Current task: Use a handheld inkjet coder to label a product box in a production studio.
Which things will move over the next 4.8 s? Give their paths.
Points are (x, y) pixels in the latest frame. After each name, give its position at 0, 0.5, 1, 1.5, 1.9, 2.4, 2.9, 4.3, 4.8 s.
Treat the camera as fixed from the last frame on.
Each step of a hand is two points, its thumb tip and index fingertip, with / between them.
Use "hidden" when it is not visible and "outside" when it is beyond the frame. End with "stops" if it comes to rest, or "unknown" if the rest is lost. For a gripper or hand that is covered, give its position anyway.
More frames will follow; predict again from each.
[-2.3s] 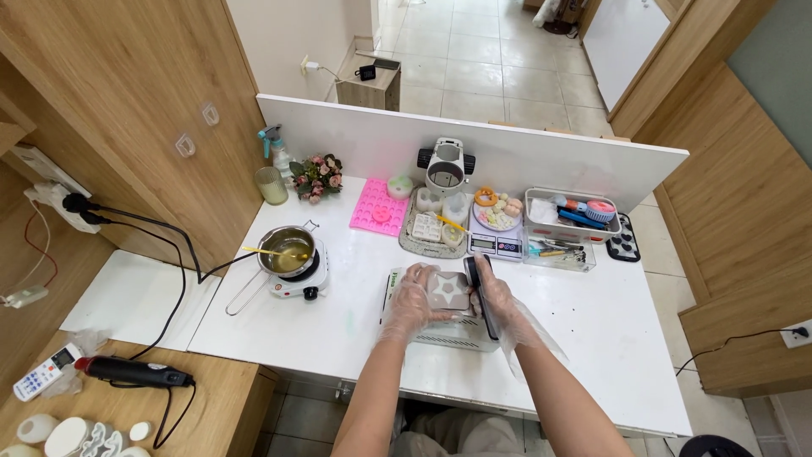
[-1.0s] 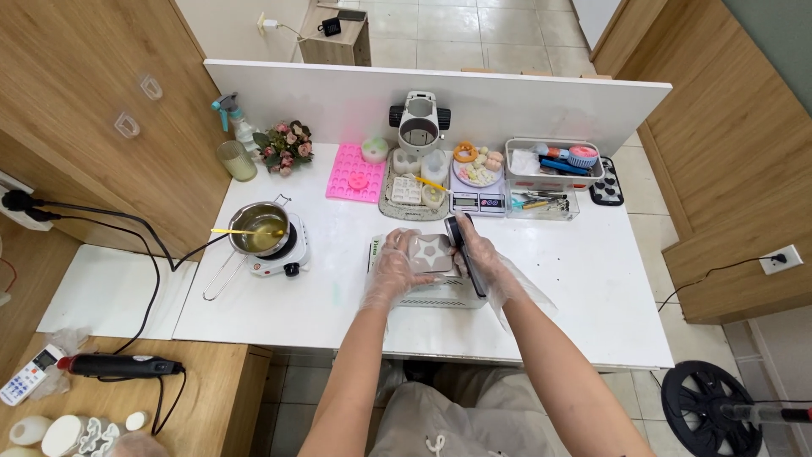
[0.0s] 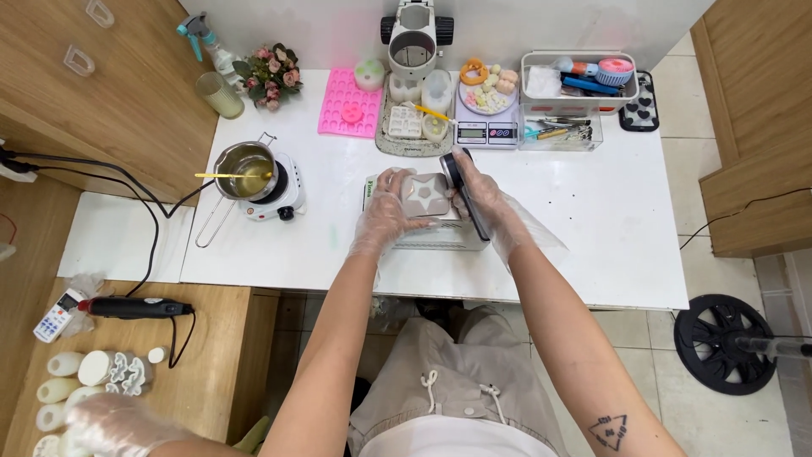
black handheld fan: (463, 193) (465, 192) (472, 181) (468, 229) (491, 231) (484, 242) (498, 240) (474, 256) (484, 257)
clear plastic glove: (384, 212) (383, 213) (355, 260) (379, 294) (388, 312) (384, 317) (382, 311) (398, 316) (403, 319)
left hand: (434, 230)/(409, 170) (436, 233)/(411, 173) (340, 211)/(378, 184) (365, 239)/(420, 220) (380, 255)/(438, 241) (387, 257)/(443, 251) (375, 259)/(430, 240) (423, 263)/(451, 254) (433, 264)/(456, 259)
right hand: (458, 149)/(452, 191) (459, 149)/(454, 191) (452, 183)/(449, 186) (452, 235)/(449, 233) (469, 235)/(471, 231) (460, 251)/(459, 226) (470, 242)/(475, 228) (435, 265)/(441, 252) (450, 264)/(459, 247)

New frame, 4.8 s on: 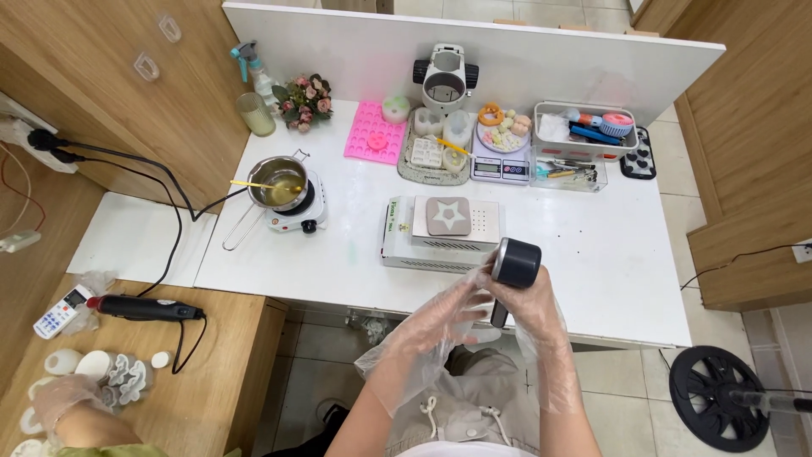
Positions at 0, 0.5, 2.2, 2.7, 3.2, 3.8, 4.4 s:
black handheld fan: (513, 274) (554, 270) (622, 260) (602, 255) (604, 257) (623, 263) (613, 264)
clear plastic glove: (429, 333) (427, 313) (531, 256) (521, 255) (512, 256) (535, 259) (528, 275)
left hand: (465, 278)/(479, 280) (409, 275)/(456, 268) unknown
right hand: (480, 279)/(488, 265) (521, 267)/(531, 254) (598, 242)/(611, 234) (579, 246)/(586, 235) (582, 246)/(588, 234) (603, 245)/(609, 240) (592, 260)/(608, 259)

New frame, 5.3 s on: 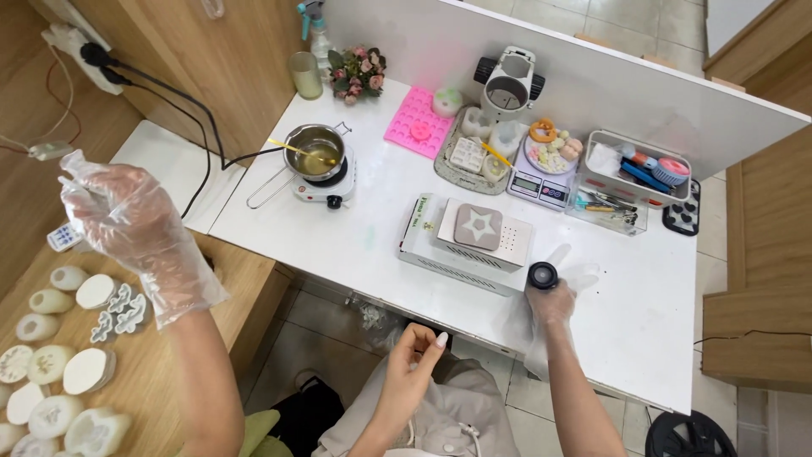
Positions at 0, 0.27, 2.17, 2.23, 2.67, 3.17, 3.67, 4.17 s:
round pink silicone mold: hidden hidden outside outside outside outside (151, 35) (229, 124)
right hand: (525, 282)/(552, 283) (526, 286)/(558, 281) (403, 73)/(407, 70) (398, 71)/(403, 67) (399, 62)/(401, 61) (384, 63)/(389, 53) (295, 81)/(305, 34) (283, 143)/(257, 61)

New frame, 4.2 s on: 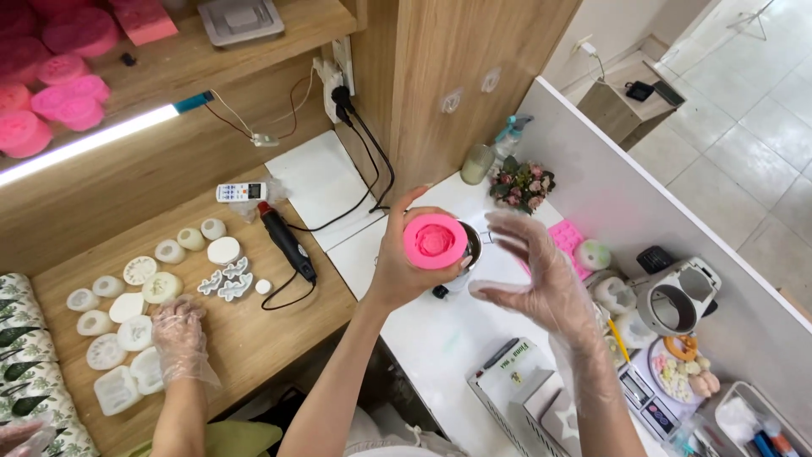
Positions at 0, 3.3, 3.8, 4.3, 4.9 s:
right hand: (473, 294)/(497, 216) outside/(628, 439) outside outside outside

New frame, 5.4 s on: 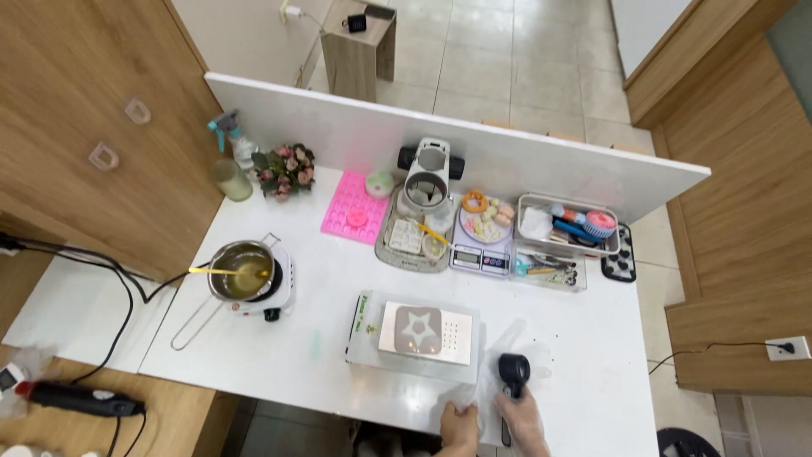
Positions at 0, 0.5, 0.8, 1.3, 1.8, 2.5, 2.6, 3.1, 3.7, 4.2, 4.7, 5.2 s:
black handheld fan: (511, 385) (585, 397) (509, 349) (461, 320) (493, 299) (445, 310) (441, 312) (442, 323) (434, 324) (449, 315) (461, 317) (478, 325)
clear plastic glove: (495, 374) (483, 360) (381, 258) (348, 212) (362, 238) (372, 273) (377, 283) (387, 240) (356, 232) (391, 221) (417, 211) (337, 246)
left hand: (475, 403)/(464, 408) (445, 393)/(476, 381) (358, 297)/(362, 248) (366, 321)/(337, 243) (409, 352)/(376, 261) (344, 305)/(347, 266) (336, 306)/(351, 267) (381, 302)/(366, 279) (282, 263)/(325, 187) (308, 200)/(388, 141) (335, 136)/(433, 93) (305, 198)/(337, 161)
right hand: (497, 395)/(511, 384) (547, 388)/(558, 388) (481, 329)/(484, 318) (423, 314)/(430, 295) (448, 306)/(456, 305) (414, 329)/(420, 321) (413, 333)/(421, 322) (407, 351)/(409, 331) (407, 357)/(415, 337) (415, 343)/(421, 331) (422, 341)/(432, 324) (427, 349)/(437, 333)

